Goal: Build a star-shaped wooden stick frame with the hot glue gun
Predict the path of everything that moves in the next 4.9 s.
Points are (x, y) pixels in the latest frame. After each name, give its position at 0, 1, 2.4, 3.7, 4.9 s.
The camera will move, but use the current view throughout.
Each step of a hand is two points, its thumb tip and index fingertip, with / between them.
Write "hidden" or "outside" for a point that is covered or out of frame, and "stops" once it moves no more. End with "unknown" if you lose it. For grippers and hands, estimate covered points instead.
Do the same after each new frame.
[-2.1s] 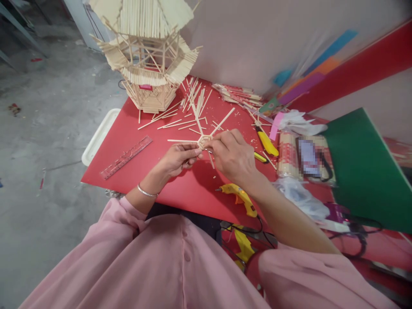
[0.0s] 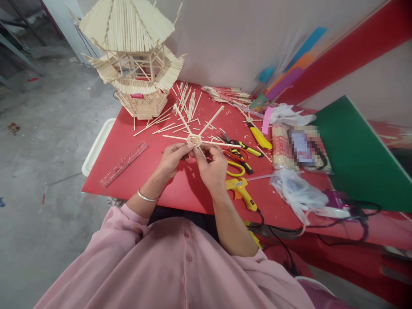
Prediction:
left hand: (195, 144)/(191, 153) (197, 145)/(194, 154) (198, 144)/(195, 151) (202, 148)/(196, 157) (200, 150)/(195, 158)
right hand: (195, 147)/(196, 150) (198, 149)/(197, 146) (251, 155)/(251, 152) (222, 148)/(213, 144) (218, 158)/(213, 155)

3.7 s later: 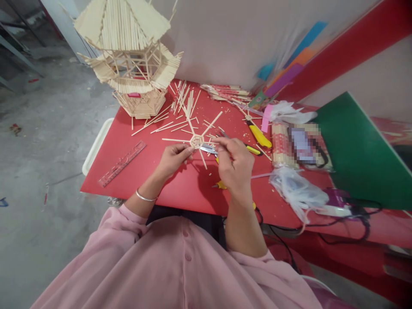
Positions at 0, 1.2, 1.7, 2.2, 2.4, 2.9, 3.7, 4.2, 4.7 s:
star-shaped wooden stick frame: (197, 142) (196, 143) (171, 155) stops
left hand: (199, 147)/(193, 156) (197, 149)/(192, 157) (165, 154)/(162, 158) (191, 178)/(188, 185) (187, 192)/(180, 200) (154, 172)/(152, 177) (179, 170)/(180, 174) (191, 175)/(184, 187) (174, 170)/(172, 173)
right hand: (219, 147)/(210, 142) (215, 157)/(210, 154) (203, 171)/(200, 170) (191, 178)/(190, 178) (186, 194)/(182, 197) (212, 186)/(208, 187) (211, 170)/(210, 174) (190, 180)/(184, 177) (182, 173)/(180, 173)

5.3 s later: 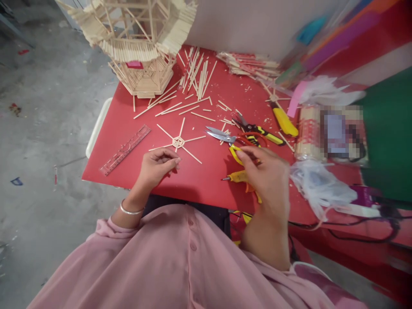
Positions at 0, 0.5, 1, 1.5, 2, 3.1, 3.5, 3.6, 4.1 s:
star-shaped wooden stick frame: (178, 142) (178, 142) (178, 142) (178, 142) (178, 142) (185, 148) (186, 146) (189, 148) (196, 153)
left hand: (181, 158)/(177, 160) (190, 162)/(186, 160) (198, 166)/(191, 160) (185, 152)/(181, 150) (179, 158)/(173, 159) (183, 161)/(180, 160) (187, 154)/(186, 157) (193, 158)/(190, 159) (200, 164)/(195, 167)
right hand: (238, 152)/(236, 149) (259, 172)/(255, 169) (263, 183)/(260, 179) (226, 168)/(220, 164) (177, 158)/(176, 162) (210, 179)/(206, 181) (208, 174)/(205, 175) (210, 169)/(207, 171) (202, 162)/(199, 161)

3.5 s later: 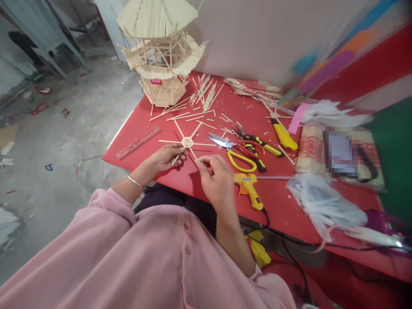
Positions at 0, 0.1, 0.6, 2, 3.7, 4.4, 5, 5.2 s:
star-shaped wooden stick frame: (187, 142) (188, 143) (191, 143) (193, 150) (190, 151) (188, 145) (181, 148) (180, 149)
left hand: (187, 150)/(186, 151) (190, 151)/(188, 152) (192, 150)/(189, 156) (194, 154)/(190, 162) (191, 158)/(189, 163) (190, 151)/(188, 157) (177, 154)/(172, 161) (174, 152)/(173, 156)
right hand: (199, 161)/(197, 163) (200, 156)/(199, 159) (194, 150)/(192, 150) (195, 155)/(191, 152) (194, 156)/(191, 153) (194, 145)/(193, 147) (190, 146)/(190, 148) (189, 148)/(190, 149)

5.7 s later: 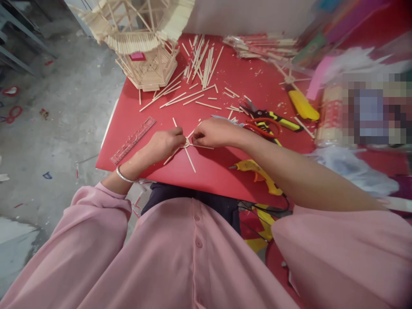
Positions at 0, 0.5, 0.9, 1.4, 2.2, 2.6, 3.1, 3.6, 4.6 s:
left hand: (184, 143)/(182, 149) (184, 138)/(183, 140) (189, 126)/(181, 130) (187, 130)/(183, 134) (176, 149)/(176, 148) (176, 149)/(178, 148) (176, 149)/(179, 147) (179, 151)/(182, 147) (176, 152)/(181, 148)
right hand: (198, 141)/(197, 144) (189, 139)/(188, 138) (187, 130)/(183, 131) (187, 133)/(184, 134) (184, 145)/(185, 145) (183, 145)/(183, 146) (184, 143)/(183, 143) (185, 143)/(183, 143) (185, 145)/(184, 147)

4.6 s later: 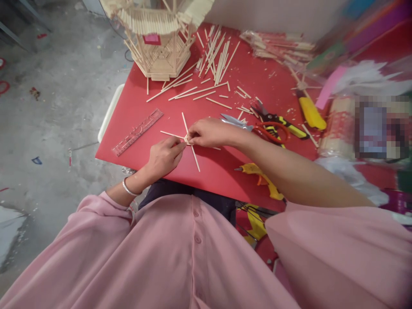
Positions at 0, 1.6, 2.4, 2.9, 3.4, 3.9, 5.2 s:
scissors with yellow and red handles: (248, 129) (248, 129) (248, 129) (248, 129) (249, 129) (247, 128) (199, 154)
tiny wooden stick piece: hidden hidden hidden (189, 135) (203, 141) (200, 140) hidden
left hand: (182, 148)/(186, 144) (182, 148)/(186, 147) (190, 140)/(187, 149) (194, 137)/(188, 145) (207, 140)/(194, 141) (201, 142)/(194, 141) (193, 144)/(184, 153)
right hand: (191, 141)/(190, 144) (190, 141)/(191, 143) (190, 140)/(189, 144) (192, 138)/(187, 141) (258, 138)/(252, 129) (259, 140)/(257, 119) (199, 167)/(203, 143)

